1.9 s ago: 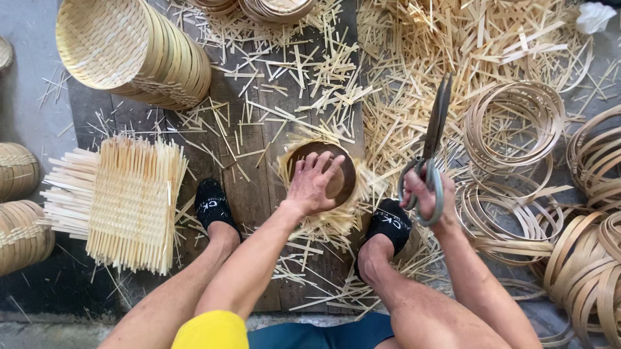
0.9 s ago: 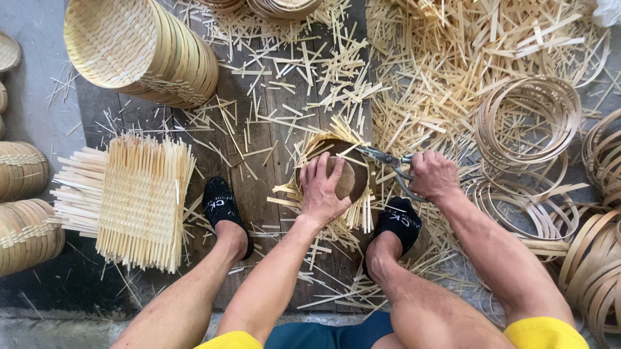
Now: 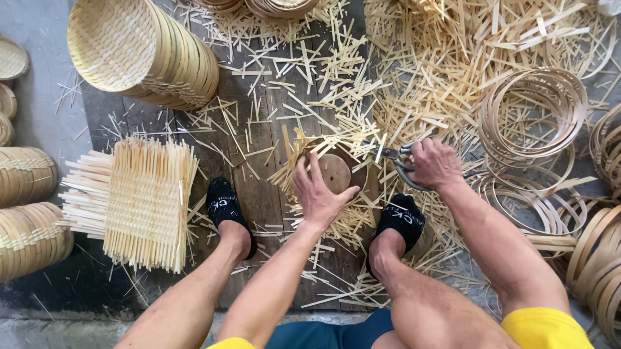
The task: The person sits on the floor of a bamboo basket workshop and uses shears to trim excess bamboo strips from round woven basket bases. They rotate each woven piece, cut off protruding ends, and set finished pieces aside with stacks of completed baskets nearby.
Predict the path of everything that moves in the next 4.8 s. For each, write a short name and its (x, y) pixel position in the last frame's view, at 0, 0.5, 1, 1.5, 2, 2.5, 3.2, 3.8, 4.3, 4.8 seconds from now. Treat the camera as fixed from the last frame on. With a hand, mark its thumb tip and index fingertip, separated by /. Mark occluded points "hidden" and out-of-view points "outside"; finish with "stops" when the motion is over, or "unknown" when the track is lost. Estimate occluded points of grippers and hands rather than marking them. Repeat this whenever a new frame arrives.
large metal shears: (396, 156) (388, 153) (393, 154) (396, 156) (399, 155) (404, 160) (384, 153) (441, 128) stops
round wooden mold with knob: (332, 174) (336, 174) (337, 173) (331, 174) (333, 172) (334, 172) (332, 174) (342, 183) stops
woven bamboo basket base: (330, 175) (334, 174) (335, 171) (331, 172) (332, 172) (333, 172) (331, 175) (335, 181) (343, 185) (341, 184)
left hand: (353, 192)/(312, 153) (342, 201)/(343, 155) (351, 191)/(327, 147) (332, 203)/(339, 152) (353, 193)/(331, 146) (357, 193)/(344, 147) (340, 213)/(361, 169) (320, 148)/(312, 140) (350, 151)/(343, 148) (310, 170)/(306, 168)
right hand: (407, 159)/(420, 150) (401, 156)/(414, 146) (408, 152)/(411, 143) (410, 151)/(414, 151) (411, 161)/(422, 154) (413, 160)/(424, 151) (400, 156)/(411, 149) (404, 162)/(409, 158) (372, 174)/(376, 175) (439, 135)/(459, 124)

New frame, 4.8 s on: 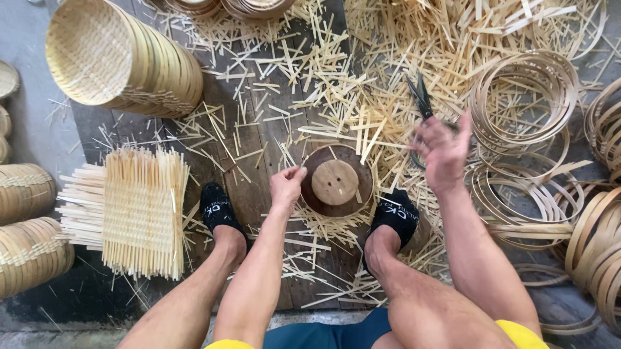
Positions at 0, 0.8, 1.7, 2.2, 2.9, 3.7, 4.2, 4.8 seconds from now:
round wooden mold with knob: (336, 181) (341, 171) (346, 175) (394, 166) (394, 173) (352, 161) (352, 161) (329, 158)
woven bamboo basket base: (336, 181) (342, 173) (341, 164) (310, 157) (99, 45) (83, 52) stops
woven bamboo mat / basket base: (145, 212) (145, 212) (145, 212) (145, 212) (145, 212) (145, 212) (155, 204) (202, 140)
left hand: (304, 169)/(300, 167) (325, 194)/(328, 192) (322, 157)/(333, 154) (288, 182)/(293, 178) (132, 82)/(147, 79) (161, 127)/(130, 103) (187, 215)/(172, 213) (208, 190)/(212, 193)
right hand: (428, 127)/(449, 114) (370, 184)/(369, 188) (348, 185)/(361, 170) (429, 177)/(404, 160) (430, 180)/(413, 171) (381, 159)/(370, 148) (387, 160)/(381, 158) (390, 150)/(371, 154)

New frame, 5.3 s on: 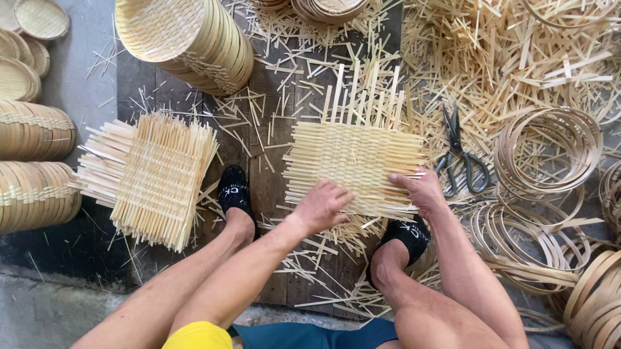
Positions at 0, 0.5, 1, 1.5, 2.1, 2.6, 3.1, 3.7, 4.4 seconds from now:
thin bamboo hoop: hidden hidden (541, 151) (549, 151) (389, 181) (365, 164) (355, 161) (350, 167) (351, 165)
left hand: (348, 218)/(355, 192) (329, 199)/(355, 170) (329, 205)/(350, 169) (352, 199)/(355, 157) (347, 129)/(349, 146) (317, 120)/(311, 142) (309, 132)/(313, 138) (314, 161)/(312, 154) (316, 159)/(311, 152)
right hand: (390, 179)/(393, 171) (394, 173)/(397, 166) (501, 163)/(500, 168) (526, 185)/(530, 187) (459, 147)/(437, 174) (435, 125)/(433, 155) (403, 163)/(404, 150) (390, 167)/(394, 161) (388, 164)/(393, 159)

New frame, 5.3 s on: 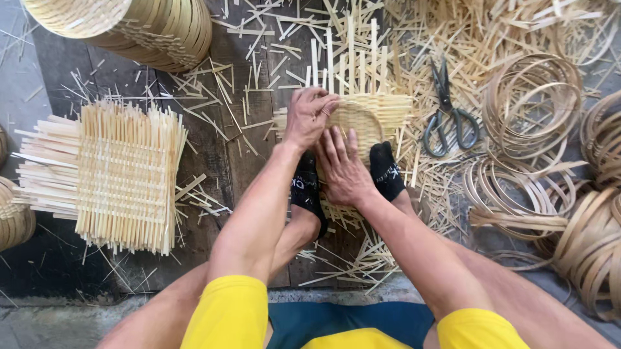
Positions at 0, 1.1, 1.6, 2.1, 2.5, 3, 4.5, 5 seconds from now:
large metal shears: (446, 109) (446, 109) (446, 109) (454, 118) (435, 162) (418, 145) (415, 127) (414, 127)
round wooden mold with knob: hidden hidden (332, 121) (337, 140) (334, 131) (340, 139) (334, 142) (333, 145)
thin bamboo hoop: (345, 138) (337, 143) (335, 125) (340, 139) (336, 131) (342, 139) (337, 141) (335, 145)
left hand: (338, 106)/(339, 99) (334, 123)/(319, 108) (333, 158)/(348, 152) (353, 168)/(351, 113) (361, 145)/(331, 99) (372, 152)/(334, 112) (358, 163)/(348, 118) (343, 181)/(362, 135)
right hand: (324, 180)/(317, 138) (399, 73)/(386, 81) (443, 142)/(442, 141) (428, 146)/(432, 142) (400, 179)/(422, 162) (398, 162)/(423, 155) (413, 128)/(424, 129) (403, 139)/(425, 122)

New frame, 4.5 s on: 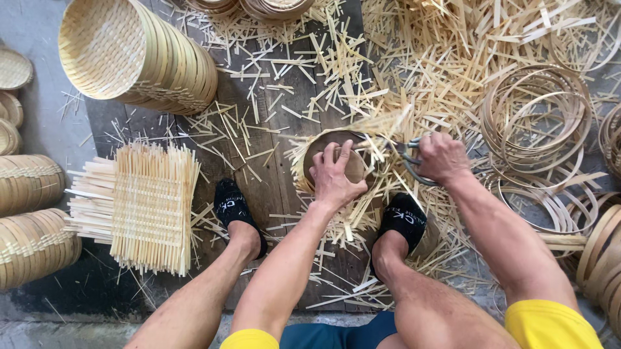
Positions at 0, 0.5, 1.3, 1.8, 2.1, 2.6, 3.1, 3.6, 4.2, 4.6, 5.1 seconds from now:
large metal shears: (403, 149) (402, 149) (398, 149) (396, 150) (384, 147) (393, 151) (394, 149) (402, 145) (449, 125) stops
round wooden mold with knob: (339, 165) (337, 168) (336, 171) (331, 171) (337, 172) (334, 172) (331, 172) (333, 172) (342, 178) stops
woven bamboo mat / basket base: (337, 168) (335, 170) (334, 171) (329, 169) (336, 171) (334, 171) (331, 171) (333, 172) (334, 178) (343, 177) (345, 178)
thin bamboo hoop: (339, 165) (337, 168) (336, 171) (331, 171) (338, 172) (335, 172) (331, 172) (333, 172) (334, 178) (343, 175) (345, 178)
left hand: (361, 184)/(348, 142) (348, 203)/(362, 158) (350, 197)/(357, 161) (352, 196)/(348, 151) (353, 191)/(344, 148) (344, 197)/(348, 152) (345, 198)/(342, 150) (349, 197)/(347, 152) (311, 148)/(293, 138) (343, 143)/(338, 136) (319, 137)/(312, 132)
right hand: (417, 147)/(429, 147) (408, 158)/(430, 140) (409, 146)/(426, 151) (410, 148)/(422, 146) (399, 154)/(413, 142) (417, 154)/(423, 151) (408, 150)/(420, 145) (408, 156)/(430, 146) (422, 140)/(460, 146) (375, 167)/(379, 163) (396, 152)/(402, 157)

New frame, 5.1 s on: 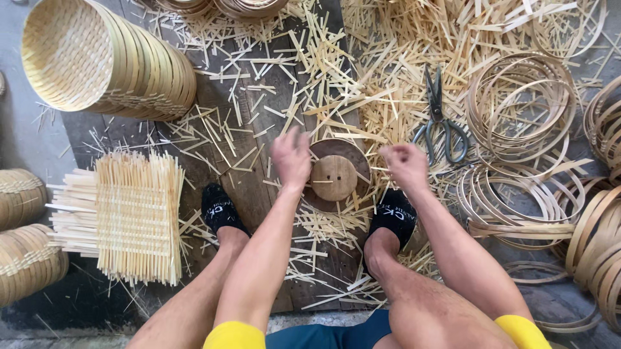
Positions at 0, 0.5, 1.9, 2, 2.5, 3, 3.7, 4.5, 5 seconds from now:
round wooden mold with knob: (335, 175) (336, 175) (339, 174) (344, 174) (378, 173) (383, 173) (385, 176) (337, 161) (344, 163)
woven bamboo mat / basket base: (335, 175) (336, 174) (334, 163) (338, 162) (296, 160) (313, 161) (73, 38) (87, 47) (87, 47)
thin bamboo hoop: (335, 175) (336, 174) (334, 163) (338, 162) (296, 160) (313, 161) (73, 38) (87, 47) (87, 47)
left hand: (306, 136)/(299, 131) (303, 167)/(299, 165) (318, 186)/(312, 164) (334, 176)/(329, 158) (253, 157)/(267, 151) (289, 195)/(306, 182) (113, 77)/(124, 79) (150, 124)/(122, 104) (182, 212)/(159, 206)
right hand: (384, 147)/(390, 151) (367, 170)/(371, 174) (350, 178)/(368, 159) (339, 183)/(361, 164) (397, 179)/(381, 154) (407, 178)/(394, 159) (410, 179)/(401, 158) (366, 160)/(356, 152) (383, 160)/(375, 159)

